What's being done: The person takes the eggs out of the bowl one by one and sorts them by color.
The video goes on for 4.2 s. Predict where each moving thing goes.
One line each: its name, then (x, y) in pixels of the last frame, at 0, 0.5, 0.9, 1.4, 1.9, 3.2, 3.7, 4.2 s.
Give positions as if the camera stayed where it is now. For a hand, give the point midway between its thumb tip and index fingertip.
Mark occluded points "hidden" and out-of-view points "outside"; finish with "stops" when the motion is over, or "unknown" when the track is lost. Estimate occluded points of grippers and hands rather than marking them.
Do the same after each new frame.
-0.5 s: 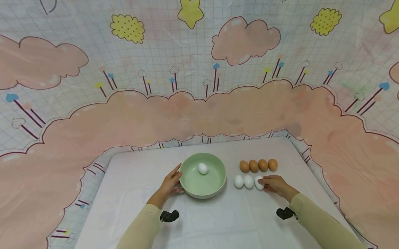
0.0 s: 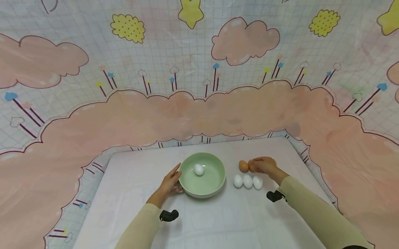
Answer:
white egg: (198, 169) (198, 169) (198, 169) (201, 169) (199, 171) (203, 174) (208, 176) (215, 174)
right hand: (248, 162) (210, 155) (202, 157) (198, 164) (196, 168) (199, 172) (203, 175) (212, 173)

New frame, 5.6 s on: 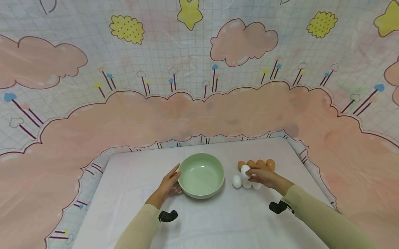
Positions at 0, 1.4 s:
white egg: (246, 172) (267, 177)
right hand: (243, 170) (263, 176)

